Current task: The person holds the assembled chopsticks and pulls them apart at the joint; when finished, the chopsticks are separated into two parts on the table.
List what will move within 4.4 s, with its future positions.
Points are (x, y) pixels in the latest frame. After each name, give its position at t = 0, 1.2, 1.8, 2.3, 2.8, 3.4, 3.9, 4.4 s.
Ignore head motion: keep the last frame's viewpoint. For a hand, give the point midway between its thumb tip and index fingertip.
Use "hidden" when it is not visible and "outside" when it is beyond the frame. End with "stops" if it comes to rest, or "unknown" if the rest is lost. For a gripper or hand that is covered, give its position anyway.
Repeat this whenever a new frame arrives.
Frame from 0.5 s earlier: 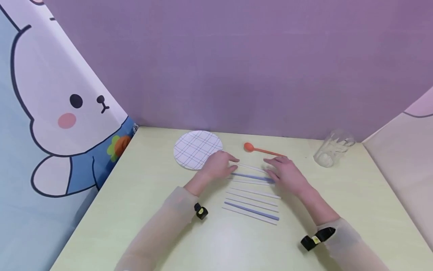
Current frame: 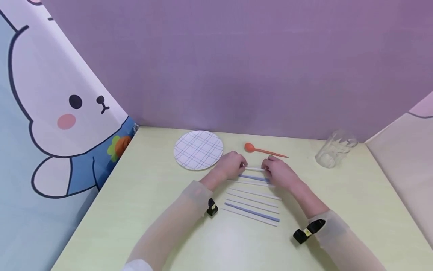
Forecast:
white chopstick tip half: (244, 167) (239, 176) (242, 177) (242, 174) (243, 174) (243, 174) (198, 167) (200, 174)
white chopstick handle half: (268, 171) (263, 178) (265, 178) (266, 176) (267, 175) (268, 175) (327, 164) (318, 174)
left hand: (243, 168) (242, 178) (246, 178) (246, 176) (246, 176) (246, 177) (203, 168) (207, 174)
right hand: (265, 170) (252, 180) (256, 181) (256, 177) (258, 178) (263, 179) (314, 165) (307, 173)

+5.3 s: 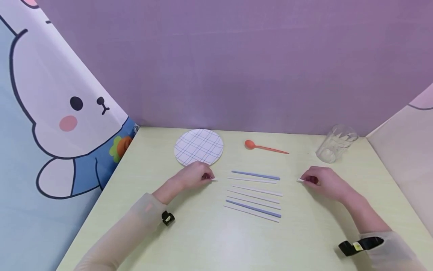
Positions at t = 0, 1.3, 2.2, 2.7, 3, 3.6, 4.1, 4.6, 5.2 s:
blue chopstick tip half: (244, 172) (244, 172) (244, 168) (243, 166) (242, 167) (243, 166) (243, 169) (220, 163) (212, 171)
blue chopstick handle half: (268, 177) (267, 175) (265, 169) (266, 167) (266, 168) (266, 168) (266, 170) (297, 161) (307, 168)
left hand: (210, 180) (236, 170) (246, 170) (247, 168) (246, 170) (247, 168) (245, 172) (224, 168) (216, 171)
right hand: (302, 183) (274, 174) (261, 171) (261, 171) (260, 172) (258, 171) (257, 174) (286, 165) (301, 168)

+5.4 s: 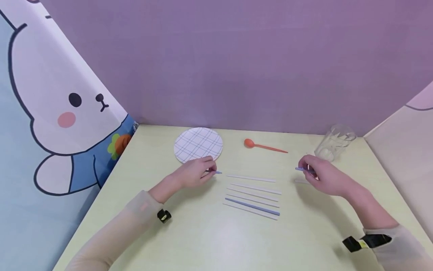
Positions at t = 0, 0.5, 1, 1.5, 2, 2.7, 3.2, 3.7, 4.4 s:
blue chopstick tip half: (209, 172) (204, 183) (202, 181) (203, 179) (201, 178) (197, 177) stops
blue chopstick handle half: (306, 170) (305, 185) (306, 188) (305, 186) (305, 185) (305, 185) (305, 185) (305, 185) hidden
left hand: (213, 174) (209, 185) (207, 182) (210, 180) (226, 173) (243, 175) (243, 179) (245, 176) (246, 175)
right hand: (301, 172) (299, 185) (299, 188) (300, 186) (283, 175) (260, 174) (256, 180) (257, 175) (256, 174)

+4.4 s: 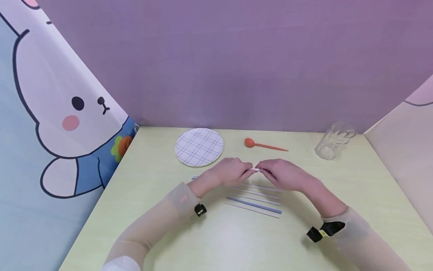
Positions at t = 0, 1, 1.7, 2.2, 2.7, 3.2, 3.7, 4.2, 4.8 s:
right hand: (257, 173) (262, 181) stops

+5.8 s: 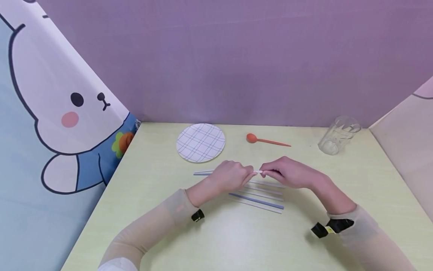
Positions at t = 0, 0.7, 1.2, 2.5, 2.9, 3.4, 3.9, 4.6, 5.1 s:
white chopstick tip half: (246, 173) (247, 172) (226, 168) (206, 182) (206, 178) (202, 178) (198, 178) (198, 178) hidden
white chopstick handle half: (270, 173) (271, 173) (302, 160) (308, 186) (308, 185) hidden hidden hidden hidden
white two-piece chopstick: (260, 184) (260, 184) (260, 184) (260, 184) (260, 184) (260, 184) (260, 184) (258, 178) (257, 166)
left hand: (248, 176) (248, 175) (230, 170) (208, 183) (208, 179) (227, 175) (249, 176) (250, 178) (249, 169)
right hand: (263, 177) (264, 177) (290, 164) (305, 187) (304, 186) (289, 179) (269, 179) (265, 180) (260, 170)

